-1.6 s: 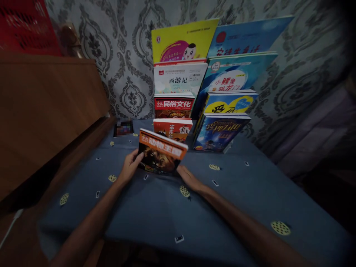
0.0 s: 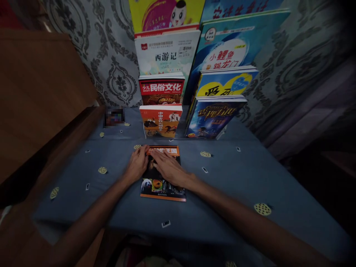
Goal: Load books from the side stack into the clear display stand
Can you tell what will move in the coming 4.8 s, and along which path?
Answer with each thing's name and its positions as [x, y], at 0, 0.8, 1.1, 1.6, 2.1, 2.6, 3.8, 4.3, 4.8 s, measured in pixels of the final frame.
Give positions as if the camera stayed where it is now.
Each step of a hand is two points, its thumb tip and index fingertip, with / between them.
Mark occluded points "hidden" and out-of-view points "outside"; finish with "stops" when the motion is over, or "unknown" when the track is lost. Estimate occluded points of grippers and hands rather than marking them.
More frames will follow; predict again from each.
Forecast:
left hand: [145, 156]/[149, 146] [155, 156]/[157, 148] [166, 157]/[171, 149] [173, 164]/[182, 157] [177, 180]/[187, 175] [177, 206]/[192, 201] [151, 152]/[155, 151] [156, 162]/[156, 153] [156, 162]/[156, 153]
right hand: [154, 164]/[148, 153] [180, 148]/[174, 144] [181, 147]/[174, 143] [180, 148]/[173, 146] [180, 150]/[172, 147] [179, 151]/[172, 148] [143, 184]/[134, 180] [144, 220]/[134, 205] [167, 211]/[156, 193]

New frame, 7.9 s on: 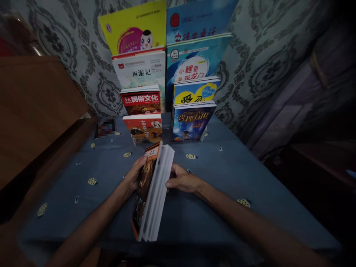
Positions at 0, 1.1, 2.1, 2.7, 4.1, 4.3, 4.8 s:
orange animal book with lion cover: [151, 188] [145, 165] [147, 125] [147, 130] stops
left hand: [151, 157]/[154, 157] [123, 154]/[124, 144] [126, 113]/[130, 115] [131, 120]/[127, 117] [131, 124]/[132, 124] [131, 124]/[131, 124] [131, 124]/[130, 120]
right hand: [166, 186]/[158, 174] [162, 172]/[153, 165] [159, 125]/[156, 120] [160, 130]/[159, 127] [161, 132]/[158, 124] stops

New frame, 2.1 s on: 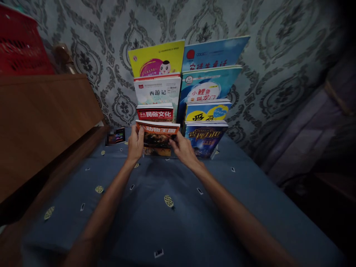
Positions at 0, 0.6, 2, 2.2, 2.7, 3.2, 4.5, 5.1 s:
left hand: [142, 127]/[144, 128] [144, 133]/[140, 129] [143, 136]/[143, 136] [143, 136]/[143, 136] [143, 135]/[142, 132] [147, 135]/[150, 122] [127, 145]/[127, 136] unknown
right hand: [171, 140]/[167, 135] [170, 144]/[169, 141] [171, 146]/[168, 138] [171, 146]/[168, 138] [172, 146]/[168, 139] [172, 146]/[167, 139] [163, 156]/[159, 145] [164, 156]/[158, 144]

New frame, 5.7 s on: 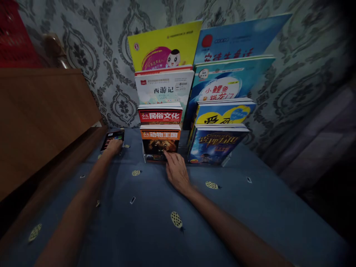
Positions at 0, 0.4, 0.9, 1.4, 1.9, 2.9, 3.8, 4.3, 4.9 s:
red and black landmarks book: [113, 140] [112, 152] [136, 214] [157, 226] [159, 222] [160, 216] stops
left hand: [124, 148]/[122, 145] [115, 158]/[117, 155] [131, 239]/[148, 224] [169, 260]/[179, 240] [169, 261]/[180, 240] [145, 185]/[151, 179] stops
right hand: [168, 163]/[161, 150] [168, 163]/[162, 150] [168, 165]/[160, 151] [153, 191]/[143, 185] [147, 195]/[144, 181] [172, 199]/[169, 184] [173, 201]/[168, 185] [173, 201]/[169, 185] [174, 202]/[167, 188]

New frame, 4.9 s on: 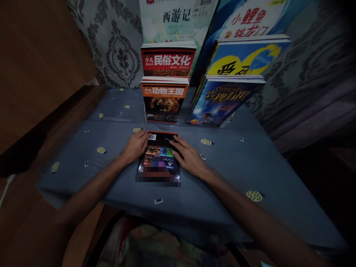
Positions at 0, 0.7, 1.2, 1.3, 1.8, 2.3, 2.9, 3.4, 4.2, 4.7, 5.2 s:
left hand: [146, 140]/[152, 135] [160, 139]/[168, 136] [168, 140]/[179, 136] [167, 140]/[178, 136] [168, 145]/[179, 143] [168, 160]/[180, 159] [164, 191]/[182, 190] [152, 196]/[169, 188] [135, 188]/[150, 179] [135, 189]/[150, 178] [146, 191]/[150, 177]
right hand: [172, 151]/[167, 142] [174, 152]/[166, 139] [177, 148]/[177, 128] [177, 148]/[178, 128] [178, 147]/[177, 127] [181, 145]/[171, 135] [176, 144]/[170, 136] [172, 147]/[170, 138] [148, 169]/[138, 164] [149, 148]/[144, 140] [161, 144]/[156, 134]

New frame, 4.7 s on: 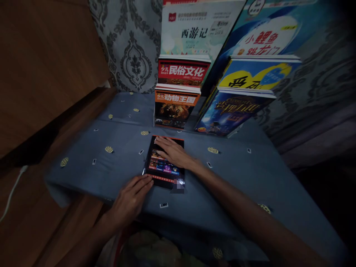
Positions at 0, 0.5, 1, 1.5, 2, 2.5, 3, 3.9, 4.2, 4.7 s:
red and black landmarks book: [165, 160] [166, 161] [169, 186] [172, 185] [176, 145] [167, 154] stops
left hand: [141, 191]/[157, 181] [151, 194]/[156, 180] [147, 213]/[160, 201] [151, 176]/[155, 160] [153, 139]/[152, 130] [149, 146]/[151, 139] [146, 139]/[151, 127] stops
right hand: [156, 152]/[151, 143] [168, 148]/[163, 139] [170, 171]/[164, 156] [197, 169]/[175, 167] [188, 161]/[181, 155] [181, 159]/[180, 154] [169, 158]/[163, 154] [174, 142]/[172, 134] [178, 143]/[175, 133] [181, 142]/[176, 132]

